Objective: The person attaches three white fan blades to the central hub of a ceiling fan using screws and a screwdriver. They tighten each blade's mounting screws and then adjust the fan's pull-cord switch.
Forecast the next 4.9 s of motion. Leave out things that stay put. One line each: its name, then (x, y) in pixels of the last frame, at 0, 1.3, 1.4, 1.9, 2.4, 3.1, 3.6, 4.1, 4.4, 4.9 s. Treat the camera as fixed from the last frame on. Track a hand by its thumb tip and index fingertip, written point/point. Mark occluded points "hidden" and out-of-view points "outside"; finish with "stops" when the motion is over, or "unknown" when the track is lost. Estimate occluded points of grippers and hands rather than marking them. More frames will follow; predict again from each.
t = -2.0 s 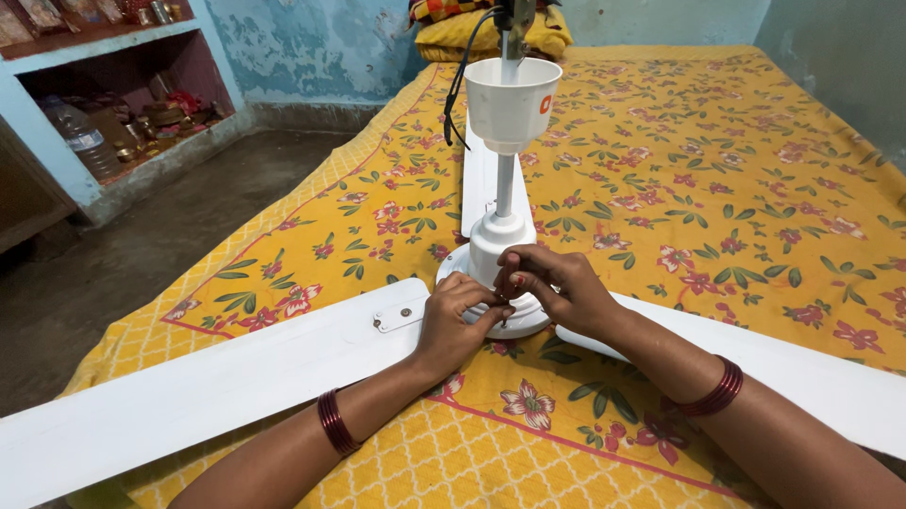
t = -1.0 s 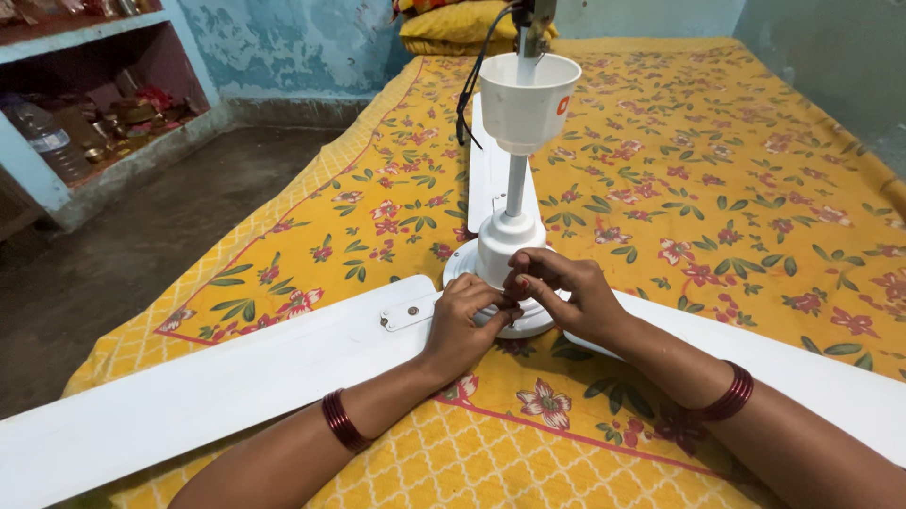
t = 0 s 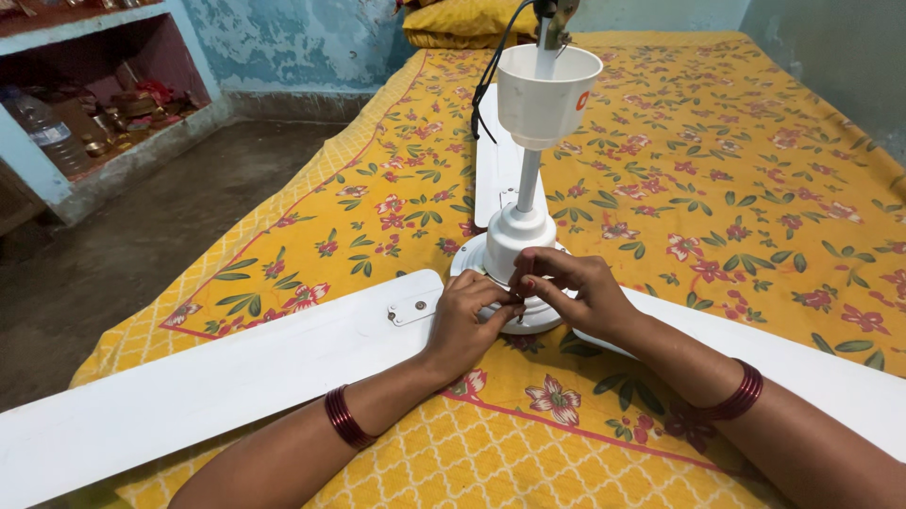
small red-handled screwdriver: (522, 287) (531, 291) (529, 292) (534, 283) (519, 278) (479, 263) stops
left hand: (518, 312)/(518, 304) (454, 348)/(432, 268) (448, 355)/(429, 272) (451, 360)/(432, 273) (468, 337)/(448, 281) (460, 297)/(454, 270) (460, 285)/(462, 275) (482, 287)/(471, 286) stops
right hand: (531, 283)/(520, 260) (530, 291)/(533, 266) (528, 295)/(529, 270) (534, 286)/(536, 260) (523, 276)/(528, 243) (482, 252)/(483, 225) (487, 249)/(479, 228) (483, 257)/(470, 227) (477, 258)/(468, 224) (477, 258)/(473, 231)

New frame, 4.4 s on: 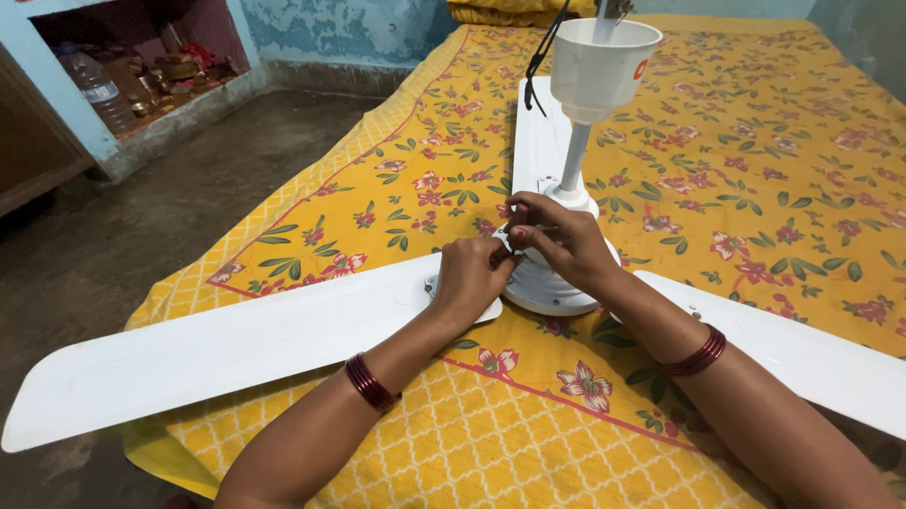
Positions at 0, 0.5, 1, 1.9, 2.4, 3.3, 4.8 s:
left hand: (513, 259)/(505, 260) (517, 259)/(506, 259) (516, 262)/(513, 260) (516, 263)/(516, 254) (479, 256)/(464, 236) (516, 264)/(515, 250) (516, 249)/(514, 238)
right hand: (517, 233)/(511, 199) (516, 234)/(515, 207) (518, 236)/(517, 208) (513, 249)/(519, 225) (525, 241)/(530, 212) (529, 229)/(529, 209) (516, 224)/(514, 203)

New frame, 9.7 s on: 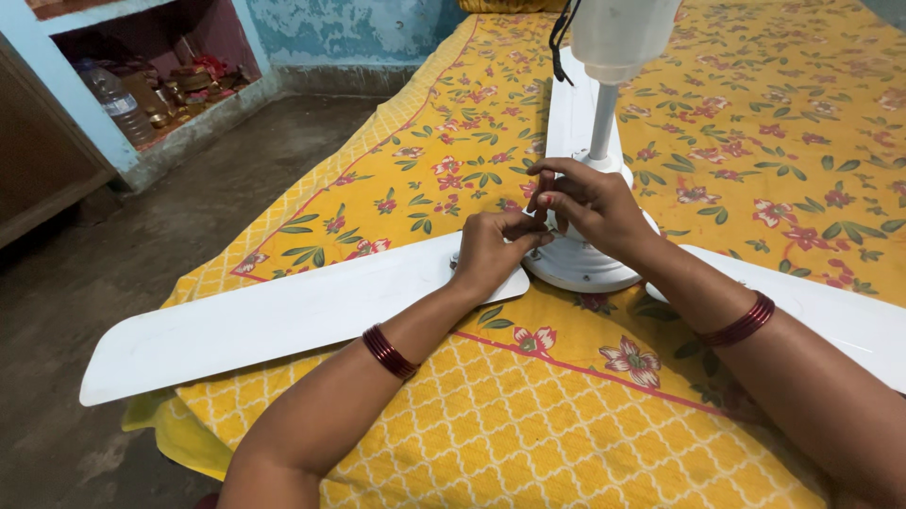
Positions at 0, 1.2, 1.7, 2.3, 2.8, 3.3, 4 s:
right hand: (543, 199)/(533, 172) (536, 206)/(541, 191) (542, 203)/(534, 185) (539, 212)/(533, 178) (535, 216)/(539, 192) (541, 207)/(541, 192) (536, 210)/(539, 200)

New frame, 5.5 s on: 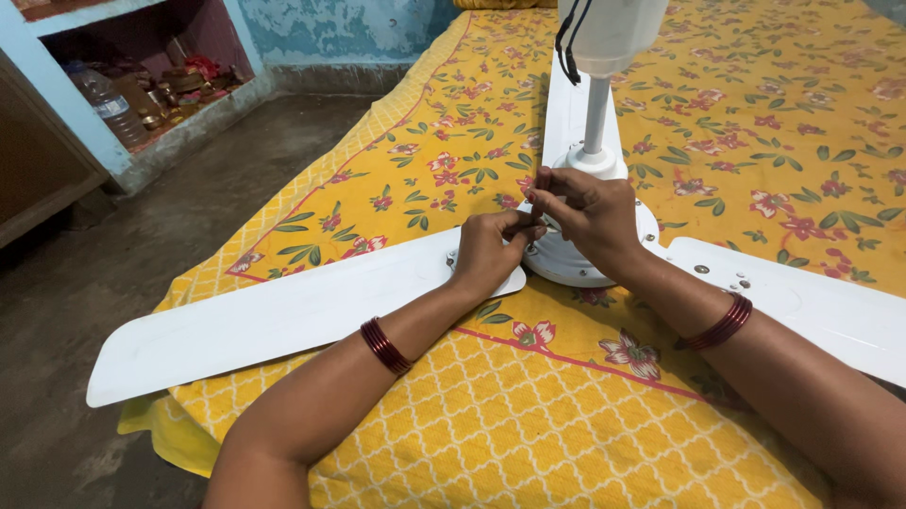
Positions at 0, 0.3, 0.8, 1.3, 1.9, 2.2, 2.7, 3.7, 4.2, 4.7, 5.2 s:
small red-handled screwdriver: (539, 202) (540, 201) (536, 204) (533, 205) (533, 205) (530, 208) (526, 209) (526, 208) (529, 206) (532, 202) (569, 171)
right hand: (534, 193)/(537, 180) (535, 192)/(540, 178) (534, 197)/(528, 166) (536, 196)/(533, 184) (534, 196)/(534, 179) (531, 203)/(526, 183) (530, 207)/(525, 186) (526, 205)/(527, 182) (528, 203)/(531, 181) (534, 202)/(535, 178) (581, 145)/(578, 144)

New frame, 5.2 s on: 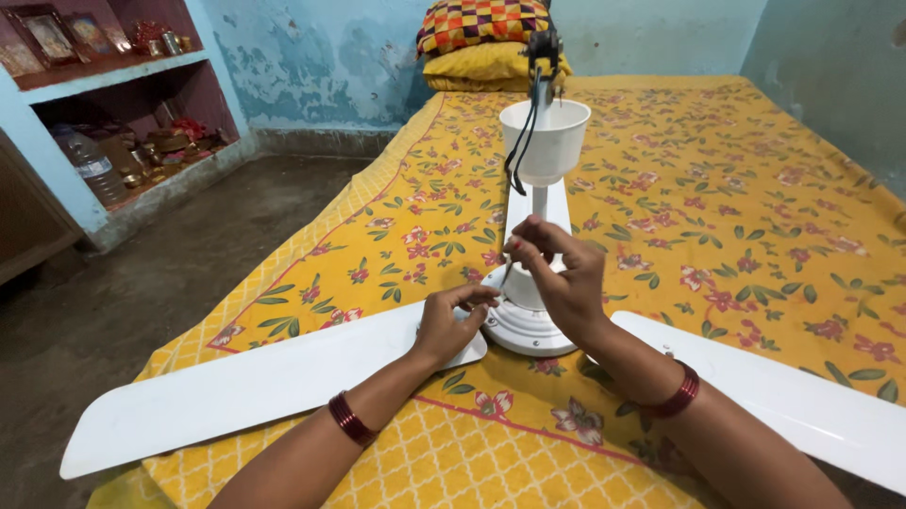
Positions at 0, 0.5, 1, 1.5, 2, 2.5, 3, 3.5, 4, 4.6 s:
white three-blade ceiling fan: (532, 280) (541, 274) (535, 268) (537, 267) (538, 270) (536, 266) stops
small red-handled screwdriver: (511, 262) (621, 162) (613, 76) (591, 93) (596, 98) (603, 103) (608, 106) (610, 107) stops
left hand: (485, 307)/(496, 293) (446, 198)/(454, 186) (493, 96)/(505, 81) (515, 118)/(517, 82) (504, 121)/(520, 89) (506, 120)/(520, 85) (505, 119)/(519, 86) (506, 117)/(517, 83) (510, 116)/(517, 84) (510, 93)/(515, 86)
right hand: (519, 241)/(517, 239) (612, 158)/(608, 152) (584, 67)/(582, 62) (559, 93)/(554, 82) (565, 87)/(559, 83) (575, 97)/(563, 86) (573, 94)/(564, 84) (575, 92)/(570, 77) (578, 97)/(570, 85) (577, 99)/(571, 89)

